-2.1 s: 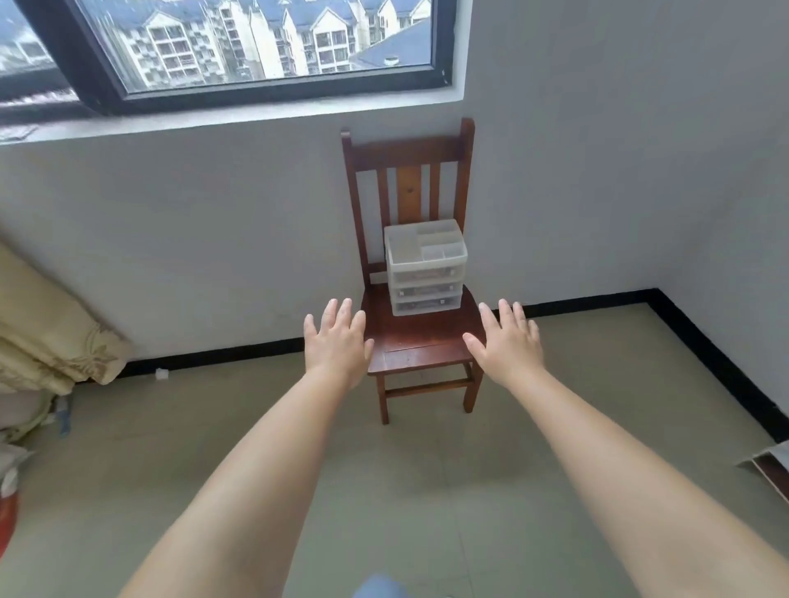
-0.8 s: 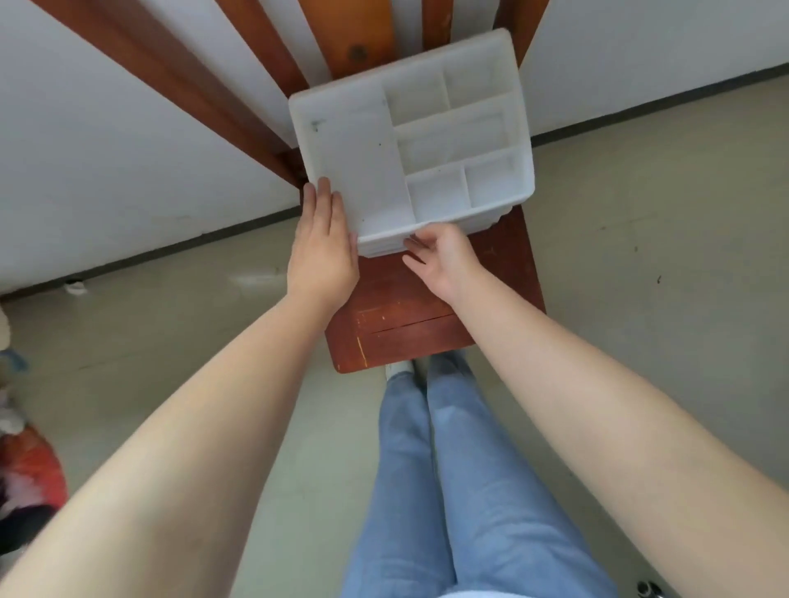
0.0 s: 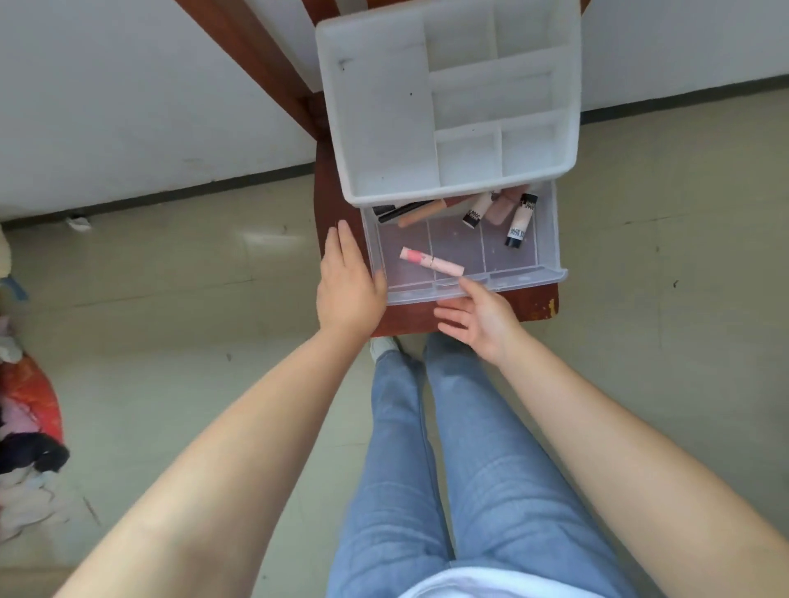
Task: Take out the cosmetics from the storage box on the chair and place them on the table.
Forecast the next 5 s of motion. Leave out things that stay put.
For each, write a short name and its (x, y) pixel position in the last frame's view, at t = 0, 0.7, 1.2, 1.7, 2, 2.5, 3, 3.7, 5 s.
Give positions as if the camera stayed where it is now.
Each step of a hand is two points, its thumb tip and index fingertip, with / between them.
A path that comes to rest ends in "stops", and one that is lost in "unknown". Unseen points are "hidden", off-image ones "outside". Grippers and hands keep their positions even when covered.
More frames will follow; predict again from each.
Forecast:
clear plastic middle drawer: (464, 247) (462, 247) (463, 253) (456, 252) (464, 247) (464, 247) (464, 247) (460, 207) hidden
bunch of mauve lipstick and small black-capped bottles: (503, 212) (495, 212) (489, 213) (492, 240) (490, 321) (480, 303) (482, 298) (454, 231) outside
bunch of black pencil and pink and beige makeup tubes: (422, 232) (422, 232) (422, 232) (422, 232) (444, 241) (461, 248) (459, 249) (367, 211) outside
left hand: (373, 267)/(337, 221) (375, 283)/(368, 281) (371, 289)/(370, 282) (371, 294)/(367, 253) (428, 270)/(425, 226) (456, 264)/(449, 232) (446, 276)/(439, 264) (339, 233)/(333, 212) outside
right hand: (455, 277)/(447, 288) (441, 208)/(466, 210) (468, 234)/(484, 214) (496, 272)/(479, 242) (538, 378)/(500, 346) (534, 341)/(510, 328) (540, 331)/(507, 320) (519, 287)/(478, 265) outside

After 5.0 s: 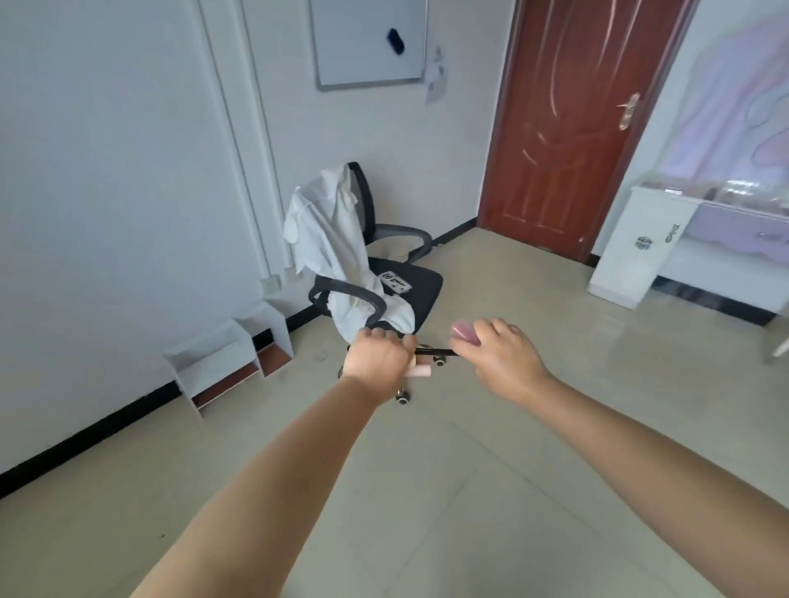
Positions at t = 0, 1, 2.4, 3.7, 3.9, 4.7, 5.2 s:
bunch of mauve lipstick and small black-capped bottles: (466, 332) (748, 155) outside (746, 186) (745, 181) hidden hidden
bunch of black pencil and pink and beige makeup tubes: (419, 361) (694, 140) (746, 126) (726, 180) (723, 182) hidden hidden
left hand: (409, 354)/(400, 336) (660, 161)/(666, 145) (730, 130)/(734, 125) (717, 184)/(714, 183) (708, 182)/(707, 181) (679, 180)/(665, 178) (780, 254)/(778, 255)
right hand: (503, 380)/(467, 356) (754, 197)/(740, 174) outside/(784, 138) (744, 189)/(746, 186) (742, 184)/(739, 181) (681, 169)/(668, 167) (751, 234)/(733, 229)

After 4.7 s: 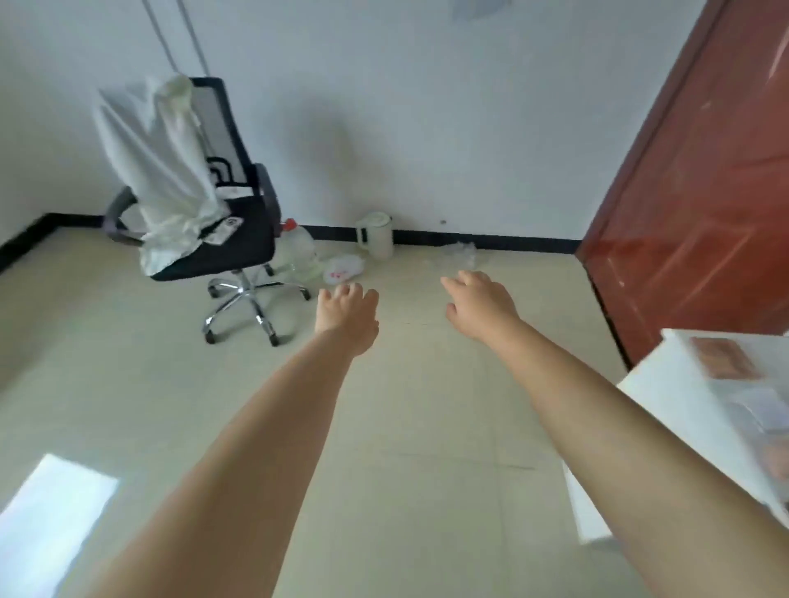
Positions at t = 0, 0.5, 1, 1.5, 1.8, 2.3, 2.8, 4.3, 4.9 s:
left hand: (376, 315)/(368, 291) outside outside outside outside outside outside outside outside
right hand: (450, 298)/(447, 277) outside outside outside outside outside outside outside outside

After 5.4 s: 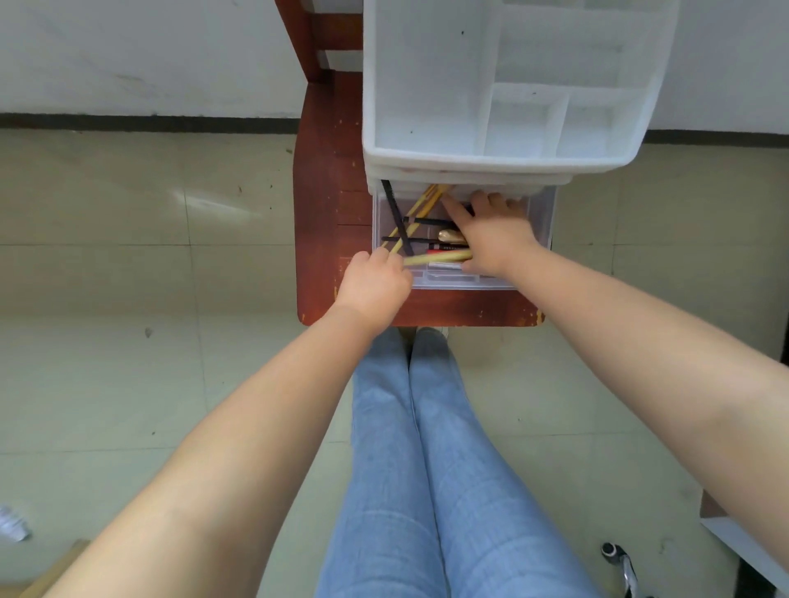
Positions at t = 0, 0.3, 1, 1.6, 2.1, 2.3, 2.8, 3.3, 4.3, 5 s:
bunch of gold and navy makeup tubes and thin brushes: (454, 240) (455, 246) (462, 260) (495, 336) (503, 311) (500, 312) (498, 312) (498, 312) (498, 314) (505, 302)
bunch of yellow makeup brushes and red and black pencils: (407, 224) (407, 224) (407, 224) (407, 224) (499, 243) (487, 242) (489, 242) (505, 253) (508, 261) (490, 231)
left hand: (381, 279)/(397, 262) (371, 282)/(386, 271) (406, 268)/(396, 261) (424, 246)/(400, 201) (452, 246)/(426, 190) (414, 227)/(408, 204) (438, 220)/(446, 195) (478, 227)/(476, 208) (473, 275)/(458, 270) (456, 255)/(444, 247)
right hand: (465, 262)/(446, 190) (485, 242)/(452, 210) (501, 266)/(483, 248) (518, 343)/(506, 322) (527, 310)/(506, 287) (520, 313)/(500, 291) (519, 312)/(500, 290) (517, 310)/(498, 288) (532, 363)/(510, 328) (531, 301)/(510, 276)

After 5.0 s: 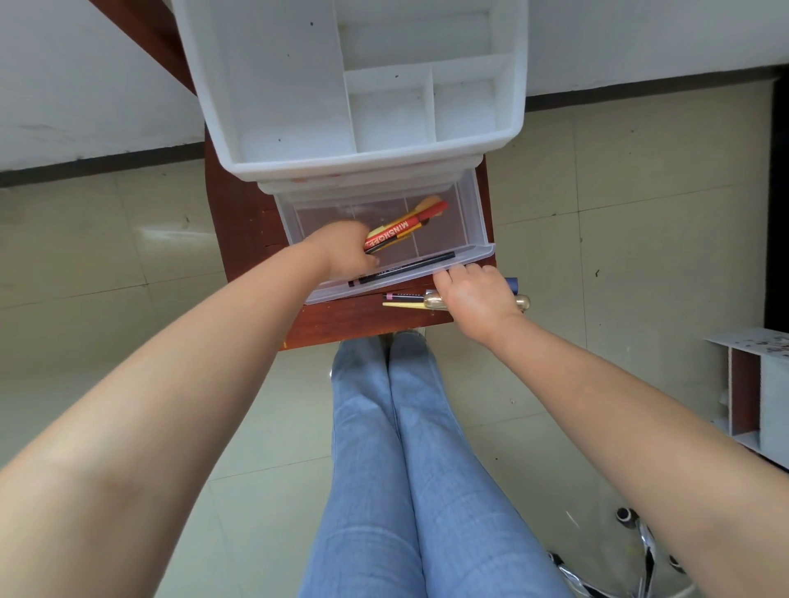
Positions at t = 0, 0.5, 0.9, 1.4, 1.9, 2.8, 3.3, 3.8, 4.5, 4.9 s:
clear plastic bottom drawer: (387, 239) (387, 239) (384, 211) (368, 204) (368, 204) hidden hidden hidden hidden hidden
bunch of gold and navy makeup tubes and thin brushes: (440, 300) (436, 298) (405, 277) (403, 255) outside hidden hidden hidden outside outside
bunch of yellow makeup brushes and red and black pencils: (392, 233) (401, 245) (353, 229) (307, 242) outside hidden hidden hidden outside outside
left hand: (380, 259)/(370, 252) (377, 273)/(376, 260) (344, 258)/(323, 253) (280, 269)/(261, 255) outside unknown
right hand: (467, 294)/(444, 271) (460, 296)/(437, 272) (433, 280)/(408, 233) (437, 257)/(418, 230) outside unknown

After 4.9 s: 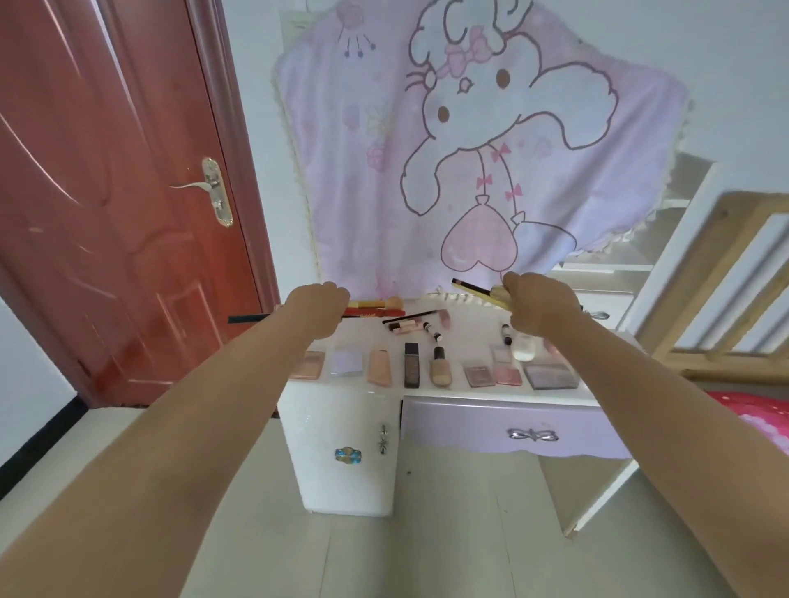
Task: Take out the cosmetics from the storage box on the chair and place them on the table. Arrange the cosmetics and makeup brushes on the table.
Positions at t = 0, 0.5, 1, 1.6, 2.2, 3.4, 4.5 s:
bunch of gold and navy makeup tubes and thin brushes: (496, 296) (437, 306) (429, 316) (440, 320) (445, 326) stops
bunch of yellow makeup brushes and red and black pencils: (354, 309) (367, 318) (392, 336) (406, 338) (397, 343) stops
brown eyeshadow palette: (308, 365) (308, 365) (308, 365) (308, 365) (308, 365) (300, 369) (263, 273)
left hand: (337, 306)/(334, 300) (355, 316)/(354, 314) (379, 333)/(379, 331) (395, 330)/(393, 322) (387, 328)/(377, 317) (234, 385)/(229, 371) (247, 281)/(260, 256)
right hand: (524, 309)/(514, 291) (452, 313)/(444, 303) (440, 323)/(436, 316) (438, 330)/(441, 314) (437, 323)/(444, 325) (295, 382)/(298, 355) (258, 287)/(260, 269)

